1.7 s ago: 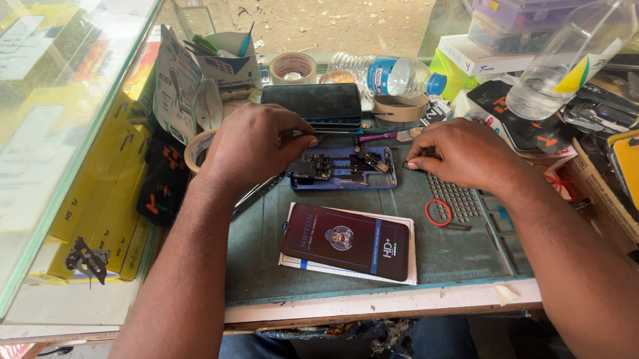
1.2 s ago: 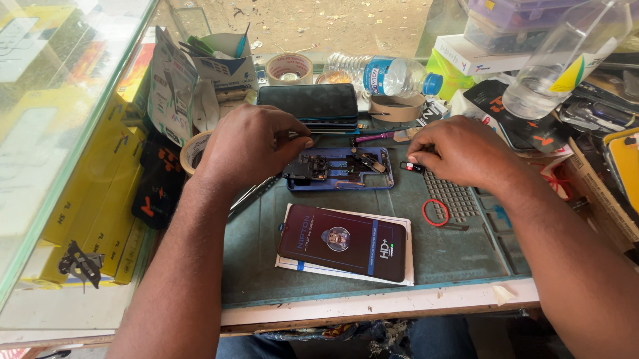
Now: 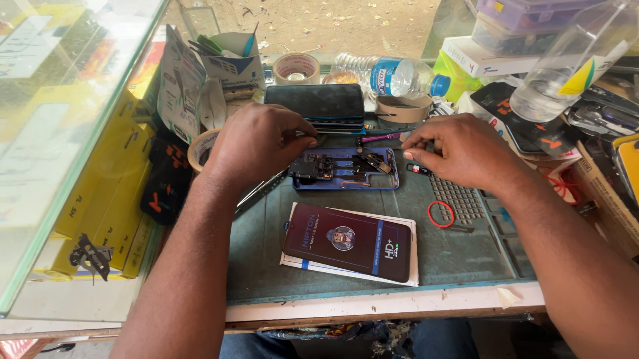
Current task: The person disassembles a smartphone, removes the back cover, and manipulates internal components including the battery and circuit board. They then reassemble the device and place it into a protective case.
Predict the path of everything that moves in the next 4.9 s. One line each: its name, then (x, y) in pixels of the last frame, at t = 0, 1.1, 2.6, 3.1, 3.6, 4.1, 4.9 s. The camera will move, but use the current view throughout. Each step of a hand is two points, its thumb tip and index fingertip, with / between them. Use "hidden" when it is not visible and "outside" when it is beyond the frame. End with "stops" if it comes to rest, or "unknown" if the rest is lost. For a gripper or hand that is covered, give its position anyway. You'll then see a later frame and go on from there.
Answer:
left hand: (309, 143)/(308, 133) (313, 136)/(289, 139) (308, 128)/(302, 123) (307, 127)/(301, 124) (308, 128)/(301, 124) (308, 130)/(302, 127) (311, 128)/(284, 134)
right hand: (406, 157)/(409, 148) (408, 152)/(411, 142) (408, 151)/(412, 140) (408, 152)/(411, 141) (404, 156)/(406, 147) (408, 177)/(391, 174) (394, 194)/(385, 188)

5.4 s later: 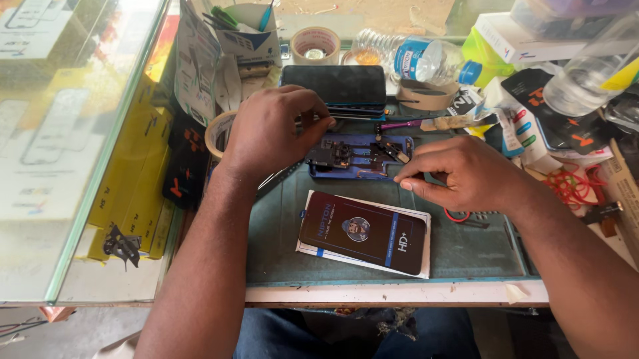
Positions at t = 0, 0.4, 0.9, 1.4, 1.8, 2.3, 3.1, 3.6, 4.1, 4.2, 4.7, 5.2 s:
left hand: (328, 122)/(319, 116) (329, 126)/(320, 122) (329, 125)/(321, 119) (331, 125)/(321, 119) (332, 124)/(323, 120) (335, 127)/(321, 121) (361, 170)/(365, 140) (381, 197)/(436, 177) (398, 241)/(429, 190) (397, 239)/(430, 188) (397, 235)/(428, 180) (372, 150)/(370, 138)
right hand: (407, 187)/(400, 181) (407, 187)/(402, 181) (408, 186)/(403, 180) (407, 182)/(405, 175) (408, 185)/(405, 177) (455, 231)/(382, 220) (479, 235)/(378, 257) (499, 225)/(368, 244) (468, 261)/(362, 233) (469, 265)/(365, 236) (459, 254)/(369, 227) (408, 172)/(402, 161)

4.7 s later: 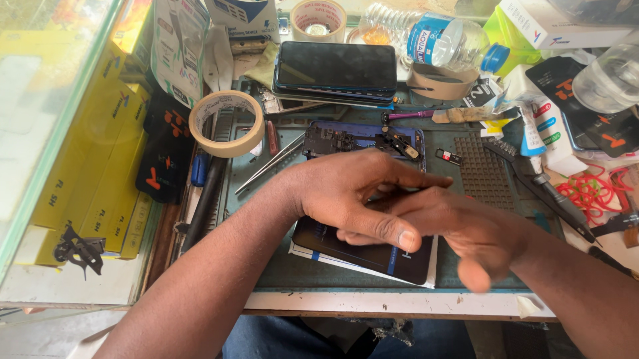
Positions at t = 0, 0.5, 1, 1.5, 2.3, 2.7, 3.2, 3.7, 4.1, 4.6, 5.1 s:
left hand: (408, 251)/(440, 182) (378, 145)/(377, 130) (372, 135)/(372, 124) (365, 130)/(371, 120) (363, 128)/(369, 118) (362, 129)/(369, 119) (357, 123)/(365, 113) (352, 124)/(368, 113) (358, 124)/(368, 113) stops
right hand: (481, 279)/(371, 232) (417, 170)/(411, 158) (415, 170)/(410, 159) (418, 167)/(412, 155) (431, 146)/(428, 134) (455, 154)/(460, 142) (488, 140)/(478, 129) (494, 101)/(492, 90) (475, 126)/(473, 112) (475, 135)/(464, 123) (464, 145)/(447, 132)

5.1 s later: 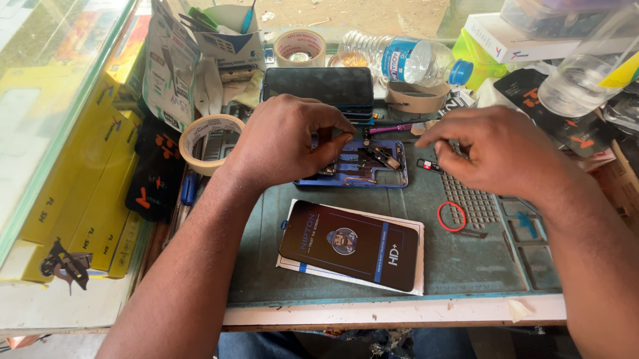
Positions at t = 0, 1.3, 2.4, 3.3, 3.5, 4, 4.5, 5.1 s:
right hand: (441, 154)/(425, 143) (420, 167)/(415, 157) (440, 172)/(434, 159) (443, 164)/(444, 152) (452, 157)/(446, 145) (390, 249)/(370, 242) (402, 247)/(383, 236) (387, 232)/(356, 209)

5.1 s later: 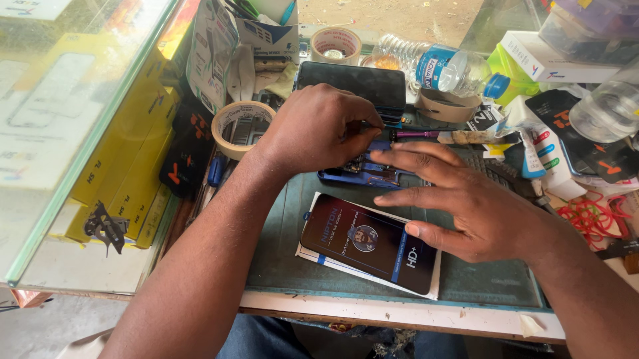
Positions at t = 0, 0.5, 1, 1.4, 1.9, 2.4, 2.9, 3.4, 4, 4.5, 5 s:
Nipton-screen smartphone with white backing box: (370, 244) (370, 244) (362, 242) (364, 245) (369, 248) (377, 223) (379, 222) (371, 209) (383, 236) (373, 248) (373, 251)
left hand: (373, 136)/(376, 128) (368, 131)/(365, 123) (354, 76)/(348, 71) (328, 231)/(284, 172) (341, 255)/(292, 226) (357, 227)/(336, 194) (366, 228)/(352, 198) (366, 230)/(351, 188) (363, 286)/(354, 258) (312, 258)/(288, 248) (347, 284)/(297, 211)
right hand: (408, 232)/(380, 206) (386, 254)/(374, 196) (372, 280)/(367, 201) (370, 282)/(370, 202) (374, 285)/(369, 200) (392, 257)/(377, 197) (397, 249)/(376, 191) (387, 234)/(381, 182) (395, 222)/(366, 190) (381, 239)/(357, 202) (377, 248)/(363, 206)

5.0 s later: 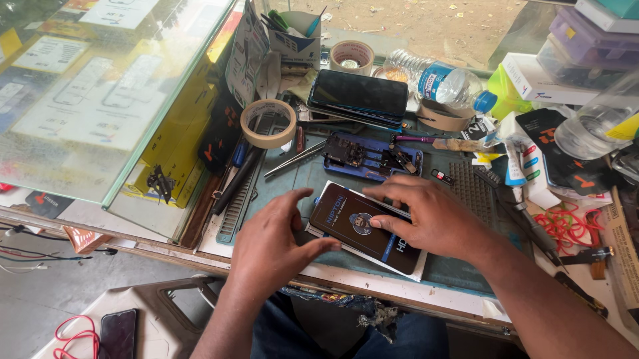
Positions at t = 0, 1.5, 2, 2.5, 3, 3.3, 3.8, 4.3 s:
Nipton-screen smartphone with white backing box: (367, 228) (364, 188) (365, 194) (370, 199) (369, 201) (369, 202) (370, 200) (361, 195)
left hand: (342, 249)/(308, 190) (352, 204)/(324, 146) (392, 220)/(323, 148) (396, 223)/(338, 152) (397, 226)/(339, 155) (398, 227)/(338, 157) (398, 228)/(338, 154) (397, 219)/(315, 154)
right hand: (370, 225)/(362, 191) (386, 202)/(378, 169) (396, 194)/(374, 177) (397, 194)/(380, 183) (396, 198)/(379, 185) (395, 199)/(380, 187) (396, 198)/(381, 186) (392, 203)/(369, 175)

